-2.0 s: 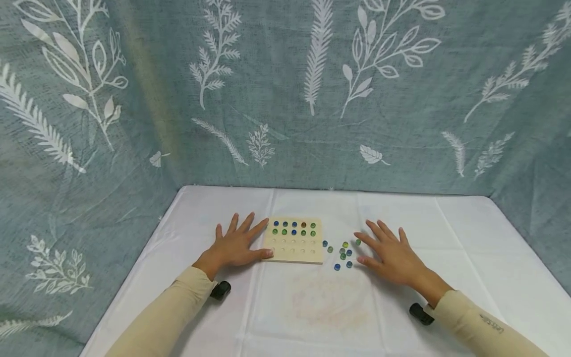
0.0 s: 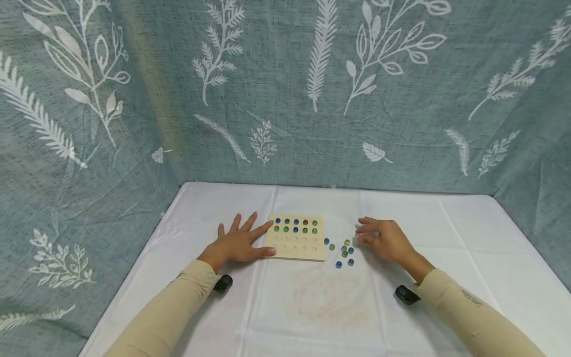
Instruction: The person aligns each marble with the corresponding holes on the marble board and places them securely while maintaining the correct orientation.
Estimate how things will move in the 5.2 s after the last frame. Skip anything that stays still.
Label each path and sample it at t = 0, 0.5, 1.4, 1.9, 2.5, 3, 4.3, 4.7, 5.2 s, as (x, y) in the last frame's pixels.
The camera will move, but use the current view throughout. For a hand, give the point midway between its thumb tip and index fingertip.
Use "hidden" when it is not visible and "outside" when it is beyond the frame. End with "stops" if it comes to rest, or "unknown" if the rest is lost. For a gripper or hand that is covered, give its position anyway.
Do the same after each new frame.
green glass marble: (358, 236) (350, 233) (338, 232) (331, 232) (327, 232) (323, 231) (313, 231) (308, 230) (300, 230)
right hand: (344, 234) (335, 232) (325, 231) (318, 232) (314, 231) (310, 230) (300, 230) (293, 229) (287, 229)

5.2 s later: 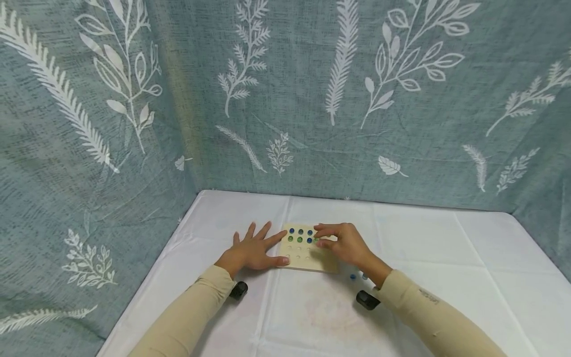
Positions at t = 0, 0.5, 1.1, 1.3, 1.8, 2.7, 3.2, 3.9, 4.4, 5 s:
green glass marble: (316, 240) (308, 240) (299, 240) (296, 240) (291, 243) stops
right hand: (303, 238) (295, 237) (286, 237) (284, 239) (279, 242) (275, 244) (276, 245) (293, 241) (318, 241) (337, 251)

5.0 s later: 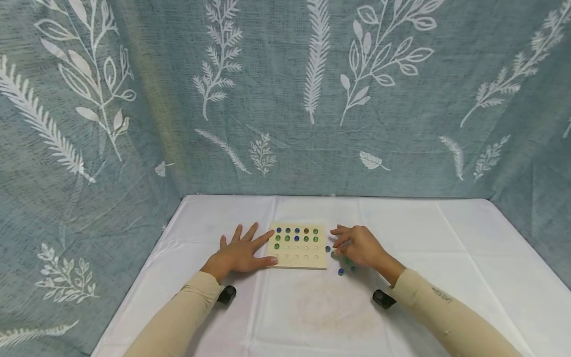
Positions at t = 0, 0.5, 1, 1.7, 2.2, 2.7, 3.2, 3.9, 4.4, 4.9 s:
green glass marble: (334, 255) (334, 255) (333, 252) (330, 246) (322, 245) (315, 245) (308, 244) (300, 243) (294, 244) (290, 243)
right hand: (323, 248) (321, 253) (320, 251) (318, 245) (310, 244) (303, 243) (295, 244) (288, 243) (282, 243) (278, 242)

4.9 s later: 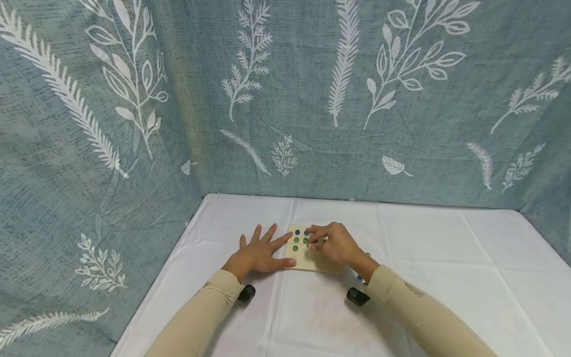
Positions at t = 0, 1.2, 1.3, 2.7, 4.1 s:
green glass marble: (309, 245) (302, 247) (301, 247) (294, 256) (294, 257)
right hand: (297, 244) (291, 245) (291, 245) (281, 257) (340, 251)

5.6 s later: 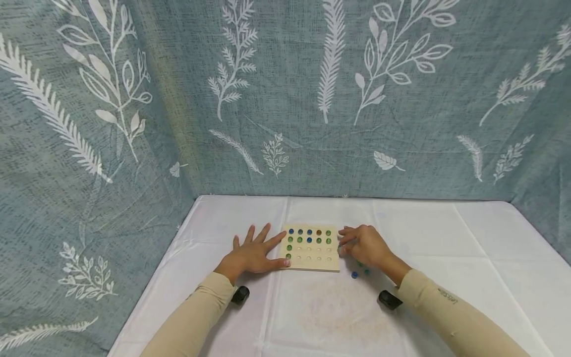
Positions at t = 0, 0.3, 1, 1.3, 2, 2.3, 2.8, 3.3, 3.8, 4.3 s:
blue glass marble: (340, 249) (338, 246) (330, 244) (323, 245) (313, 245) (308, 246) (303, 246) (299, 246) stops
right hand: (328, 246) (326, 246) (318, 244) (312, 244) (302, 243) (297, 244) (291, 245) (286, 246) stops

